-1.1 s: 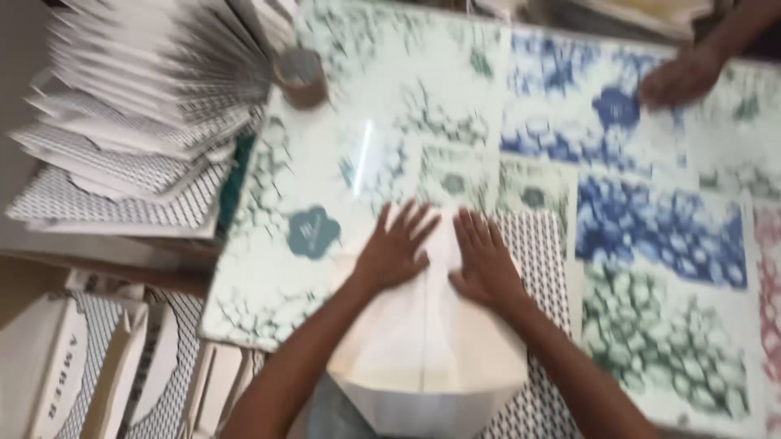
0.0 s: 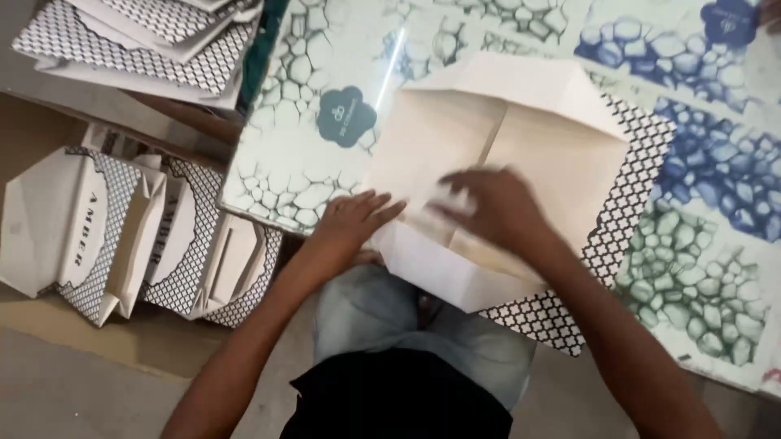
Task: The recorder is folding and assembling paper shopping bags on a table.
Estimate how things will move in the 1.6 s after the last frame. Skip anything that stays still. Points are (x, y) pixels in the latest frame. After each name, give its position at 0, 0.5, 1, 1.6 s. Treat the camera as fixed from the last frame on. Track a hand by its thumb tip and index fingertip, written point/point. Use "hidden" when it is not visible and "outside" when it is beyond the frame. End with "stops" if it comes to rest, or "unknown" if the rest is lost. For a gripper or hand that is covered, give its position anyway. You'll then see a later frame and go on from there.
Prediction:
patterned paper bag with open white base: (503, 190) (487, 197) (496, 202) (508, 228)
left hand: (380, 263)/(400, 203) (376, 217)/(367, 190) (386, 246)/(392, 252) (385, 223)/(385, 231)
right hand: (442, 191)/(446, 169) (420, 270)/(418, 259) (427, 269)/(423, 248) (421, 258)/(416, 244)

